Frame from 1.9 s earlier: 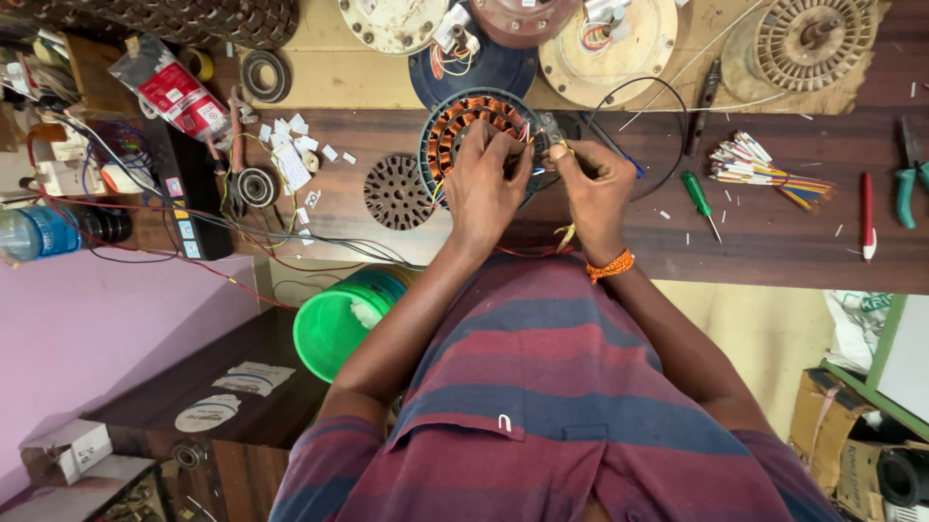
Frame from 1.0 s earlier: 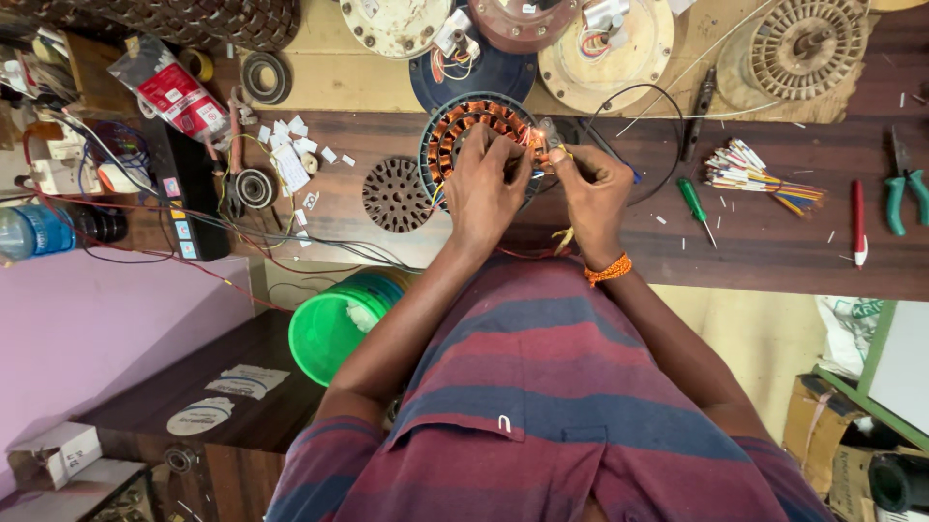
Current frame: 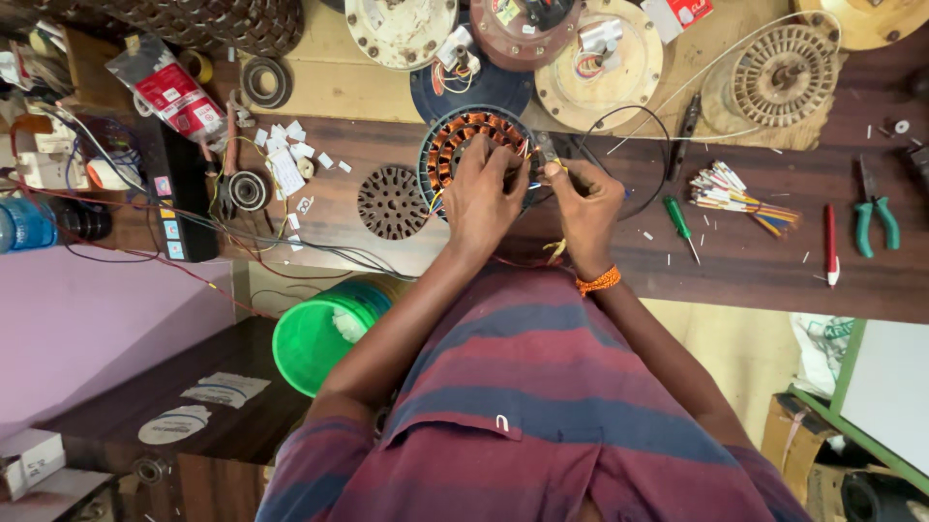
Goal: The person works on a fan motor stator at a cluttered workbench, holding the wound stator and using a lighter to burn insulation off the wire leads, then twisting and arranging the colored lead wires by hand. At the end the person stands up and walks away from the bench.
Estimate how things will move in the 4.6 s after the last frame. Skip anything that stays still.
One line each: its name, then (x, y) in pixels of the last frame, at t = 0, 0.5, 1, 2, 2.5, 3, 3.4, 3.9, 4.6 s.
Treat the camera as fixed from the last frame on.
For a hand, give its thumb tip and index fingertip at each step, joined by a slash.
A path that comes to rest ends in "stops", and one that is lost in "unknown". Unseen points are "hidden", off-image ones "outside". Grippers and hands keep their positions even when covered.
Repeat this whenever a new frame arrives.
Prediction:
yellow-taped electrode tool with cable: (552, 157) (541, 159) (537, 156) (544, 150) (628, 167) (591, 193) (591, 203) (586, 202) (598, 194)
bunch of colored stator lead wires: (521, 151) (513, 152) (508, 148) (491, 154) (535, 166) (508, 174) (511, 173) (493, 191) (488, 190)
left hand: (528, 164)/(512, 167) (521, 164)/(505, 167) (516, 159)/(500, 162) (499, 165)/(487, 156) (545, 185)/(543, 177) (515, 193)/(516, 179) (524, 193)/(526, 178) (527, 209)/(538, 194) (523, 204)/(535, 189)
right hand: (552, 166)/(548, 165) (543, 165)/(538, 164) (538, 162)/(535, 161) (544, 156)/(538, 153) (635, 170)/(621, 167) (596, 198)/(585, 194) (591, 208)/(585, 200) (588, 206)/(579, 203) (599, 200)/(591, 190)

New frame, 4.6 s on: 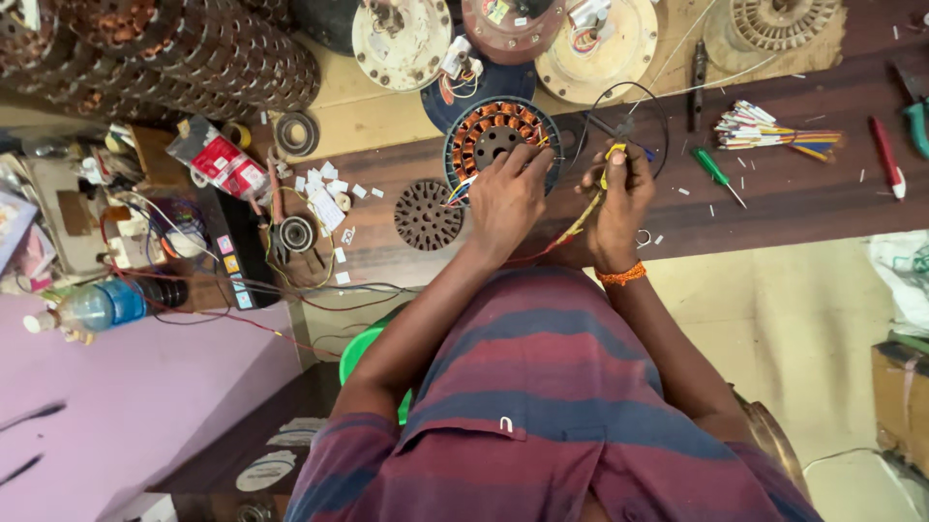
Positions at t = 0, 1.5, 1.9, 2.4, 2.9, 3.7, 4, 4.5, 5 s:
yellow-taped electrode tool with cable: (617, 148) (563, 172) stops
left hand: (540, 173)/(548, 154) (536, 172)/(527, 168) stops
right hand: (619, 153)/(609, 146) (564, 176)/(555, 179) stops

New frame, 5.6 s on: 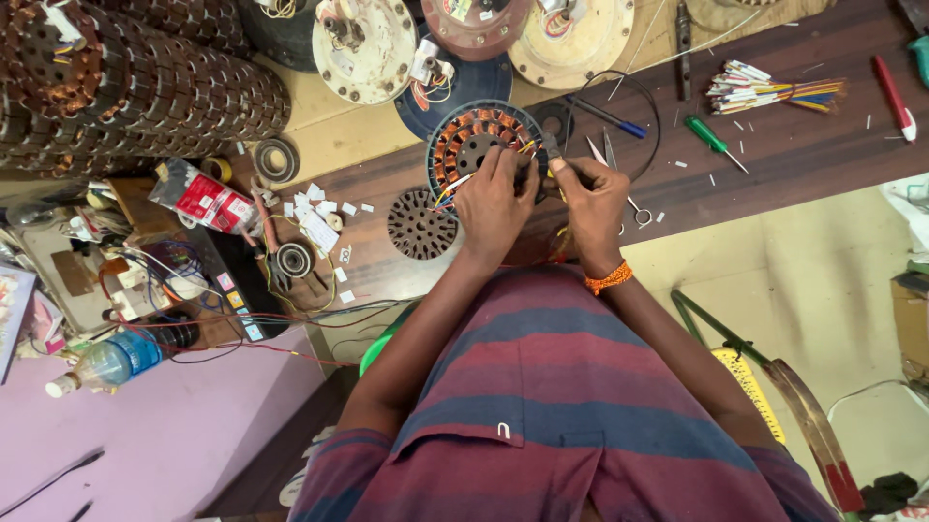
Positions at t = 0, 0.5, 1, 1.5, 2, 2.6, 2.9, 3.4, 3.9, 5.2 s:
yellow-taped electrode tool with cable: (555, 160) (552, 161) (552, 160) (555, 161) (550, 162) (552, 149) (547, 149) (544, 153) (547, 154) (575, 168)
right hand: (556, 163)/(552, 166) (555, 165)/(549, 167) (555, 164)/(551, 167) (557, 165)/(551, 167) (553, 167)/(549, 169) (558, 154)/(552, 164) (555, 156)/(551, 164) (550, 157)/(547, 166) (551, 158)/(549, 164) (572, 154)/(569, 149)

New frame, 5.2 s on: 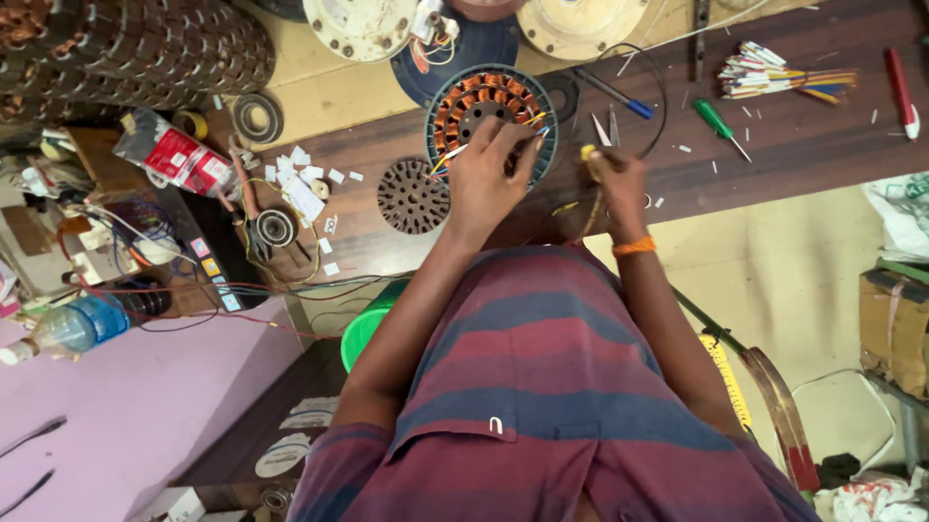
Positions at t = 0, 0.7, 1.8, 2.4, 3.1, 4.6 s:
steel scissors: (615, 162) (615, 162) (615, 162) (621, 203) (684, 243) (572, 162)
bunch of colored stator lead wires: (486, 142) (494, 142) (502, 149) (506, 138) (493, 145) (501, 149)
left hand: (537, 142)/(529, 128) (486, 188)/(488, 187) (498, 191)/(493, 189) (526, 148)/(522, 134) (537, 139)/(535, 111) (533, 146)/(533, 134)
right hand: (583, 137)/(580, 131) (610, 135)/(609, 122) (656, 154)/(652, 157) (614, 238)/(634, 209) (652, 245)/(662, 234) (554, 215)/(575, 188)

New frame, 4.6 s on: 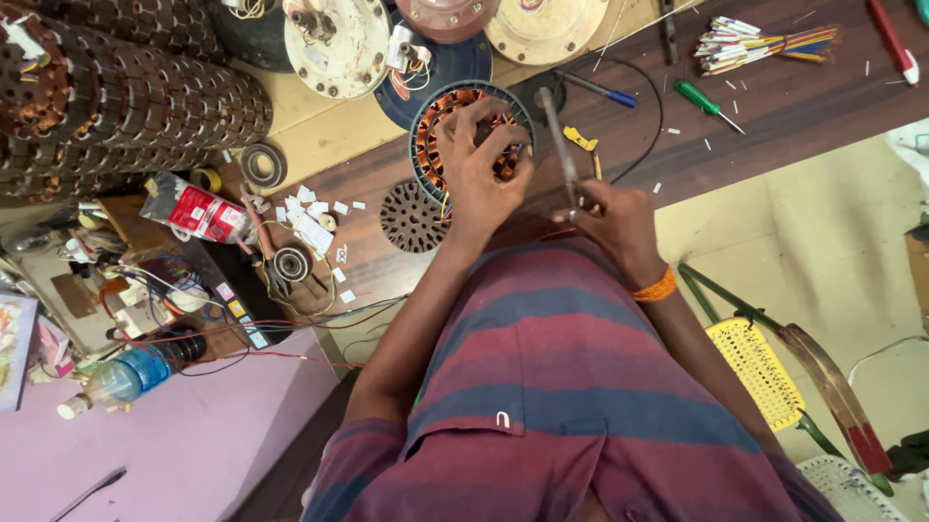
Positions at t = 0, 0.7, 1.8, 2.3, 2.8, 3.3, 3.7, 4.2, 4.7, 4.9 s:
yellow-taped electrode tool with cable: (581, 139) (581, 139) (623, 136) (557, 109) (549, 106) stops
steel scissors: (566, 162) (652, 134) stops
bunch of colored stator lead wires: (493, 161) (500, 142) (502, 118) (504, 117) (506, 117) (508, 119) stops
left hand: (524, 154)/(521, 142) (522, 162)/(510, 143) (522, 135)/(514, 126) (520, 133)/(512, 126) (525, 132)/(513, 125) stops
right hand: (558, 217)/(575, 187) (678, 150)/(688, 136) (632, 119)/(613, 114) (553, 118)/(544, 122) stops

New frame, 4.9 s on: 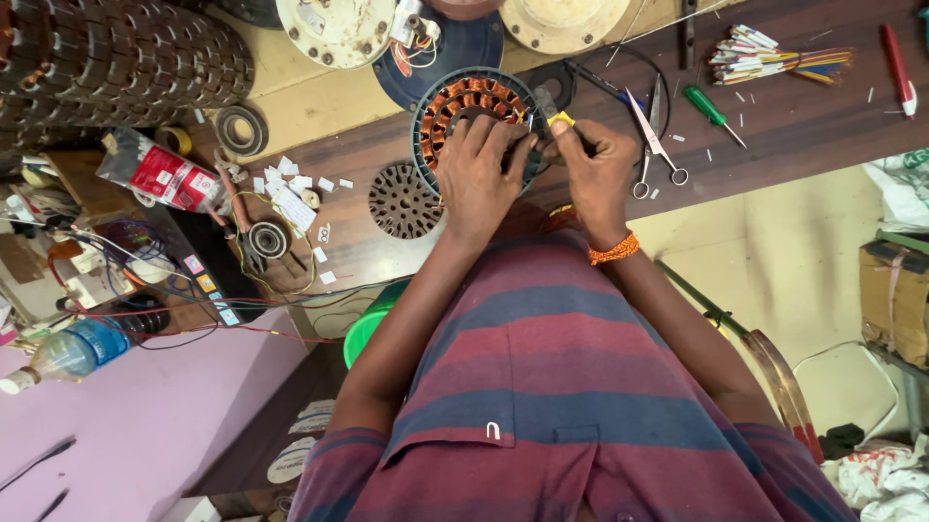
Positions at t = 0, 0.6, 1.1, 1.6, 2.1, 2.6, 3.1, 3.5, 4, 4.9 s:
yellow-taped electrode tool with cable: (559, 119) (558, 118) (559, 121) (558, 121) (562, 120) (590, 166) (578, 164) stops
bunch of colored stator lead wires: (517, 119) (518, 117) (519, 119) (520, 119) (521, 118) (496, 151) (492, 173) (492, 173) (485, 173) (492, 159)
left hand: (530, 140)/(520, 134) (532, 138)/(521, 132) (531, 140)/(520, 133) (530, 139)/(521, 132) (530, 138)/(519, 132) (476, 168)/(468, 161) (411, 236)/(406, 227) (450, 214)/(443, 201) (447, 198)/(448, 189) (448, 190)/(445, 183)
right hand: (557, 124)/(547, 133) (559, 122)/(548, 133) (561, 123)/(549, 133) (559, 125)/(548, 137) (562, 123)/(554, 140) (591, 160)/(600, 152) (616, 162)/(609, 164) (565, 202)/(558, 202) (454, 213)/(445, 195) (457, 192)/(451, 184)

